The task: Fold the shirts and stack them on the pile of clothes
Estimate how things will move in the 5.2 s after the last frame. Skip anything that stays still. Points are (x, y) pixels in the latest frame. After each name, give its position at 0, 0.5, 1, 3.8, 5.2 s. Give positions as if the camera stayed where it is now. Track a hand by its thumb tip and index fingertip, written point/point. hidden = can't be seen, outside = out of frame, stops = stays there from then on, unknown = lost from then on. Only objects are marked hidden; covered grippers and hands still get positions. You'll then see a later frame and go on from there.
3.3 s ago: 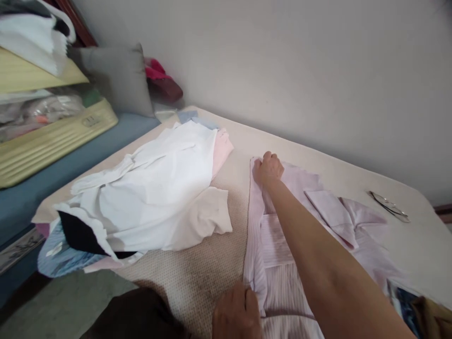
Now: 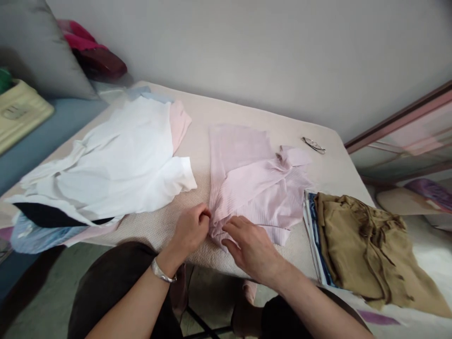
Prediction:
lilac ribbed long-sleeve shirt: (254, 184) (254, 186) (254, 186) (249, 191) (257, 183)
left hand: (205, 216)/(211, 219) (211, 219)/(219, 219) (215, 217)/(216, 221) (246, 207)/(239, 178) (226, 179)/(223, 183)
right hand: (228, 239)/(223, 235) (218, 253)/(216, 236) (241, 219)/(246, 226) (223, 111)/(222, 110) (230, 202)/(229, 202)

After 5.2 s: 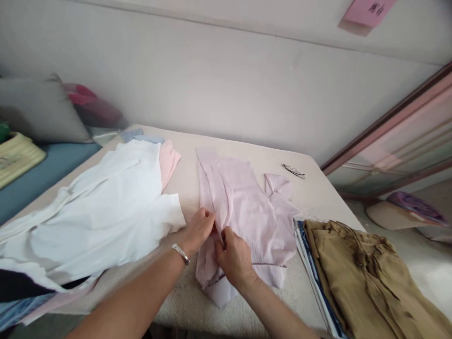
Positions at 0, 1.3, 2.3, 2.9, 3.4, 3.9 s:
lilac ribbed long-sleeve shirt: (246, 217) (244, 219) (250, 229) (242, 220) (235, 219) (230, 200)
left hand: (215, 214)/(213, 218) (205, 161)/(204, 156) (264, 176)/(258, 171) (250, 168)/(249, 165) (238, 172)/(239, 167) (290, 185)/(290, 184)
right hand: (221, 240)/(220, 239) (216, 261)/(213, 260) (283, 253)/(290, 258) (284, 256)/(275, 250) (259, 255)/(254, 250) (256, 254)/(253, 252)

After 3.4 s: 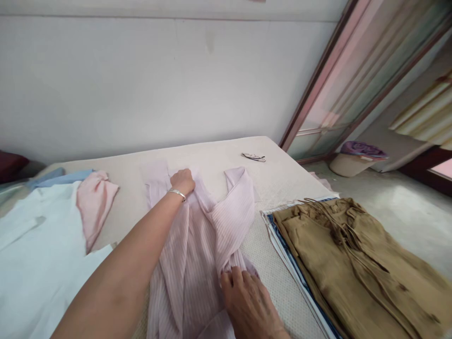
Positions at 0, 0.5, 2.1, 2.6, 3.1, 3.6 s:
lilac ribbed long-sleeve shirt: (198, 247) (186, 225) (196, 252) (197, 255) (199, 255) (196, 260)
left hand: (193, 184)/(192, 177) (250, 179)/(250, 177) (195, 171)/(193, 165) (196, 170)/(194, 161) unknown
right hand: (233, 288)/(225, 283) (230, 287)/(225, 287) (246, 285)/(240, 286) (254, 279)/(247, 280) (269, 281)/(261, 280) (253, 293)/(240, 277)

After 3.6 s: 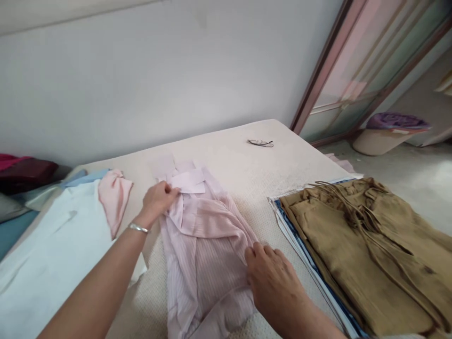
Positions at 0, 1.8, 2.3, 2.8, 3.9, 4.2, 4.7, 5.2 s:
left hand: (175, 187)/(169, 190) (130, 193)/(127, 192) (126, 189)/(120, 189) unknown
right hand: (259, 273)/(247, 259) (255, 254)/(260, 252) (267, 264)/(256, 271) (245, 274)/(239, 265) (247, 270)/(239, 258) (248, 270)/(239, 259) (250, 274)/(240, 263) (277, 225)/(271, 227)

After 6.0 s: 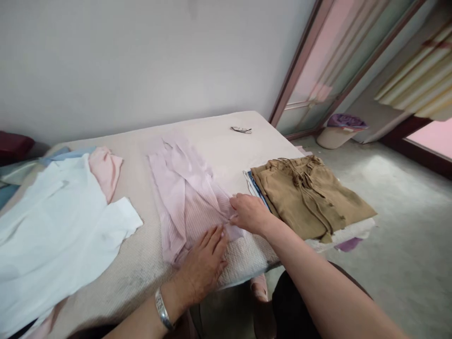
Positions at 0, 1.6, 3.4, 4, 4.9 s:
lilac ribbed long-sleeve shirt: (192, 198) (190, 203) (194, 186) (188, 191) (178, 192)
left hand: (223, 259)/(230, 237) (174, 250)/(159, 266) (193, 159)/(189, 152) (158, 148)/(170, 153) (154, 159)/(155, 160)
right hand: (235, 215)/(234, 208) (234, 216)/(242, 217) (170, 132)/(173, 133) (195, 155)/(190, 156) (148, 141)/(152, 137)

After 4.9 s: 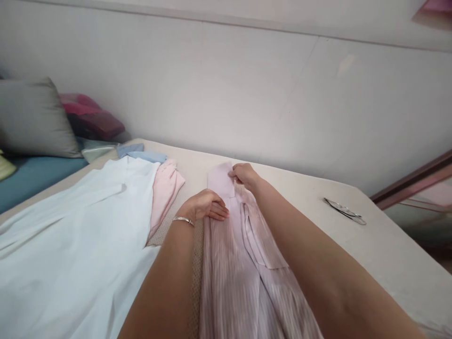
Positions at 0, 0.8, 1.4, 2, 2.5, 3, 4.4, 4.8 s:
lilac ribbed long-sleeve shirt: (244, 278) (250, 294) (247, 296) (248, 303) (248, 301) (249, 300) (256, 301) (265, 338)
left hand: (225, 201)/(226, 204) (216, 187)/(218, 195) (217, 186)/(219, 195) (214, 205)/(217, 198) (219, 207)/(218, 199) (219, 207)/(215, 202) (224, 203)/(222, 205) (236, 199)/(235, 194)
right hand: (226, 174)/(234, 172) (240, 227)/(249, 225) (237, 215)/(241, 220) (226, 241)/(233, 236) (246, 239)/(247, 237) (249, 240)/(253, 239) (261, 206)/(258, 205) (256, 220)/(255, 204)

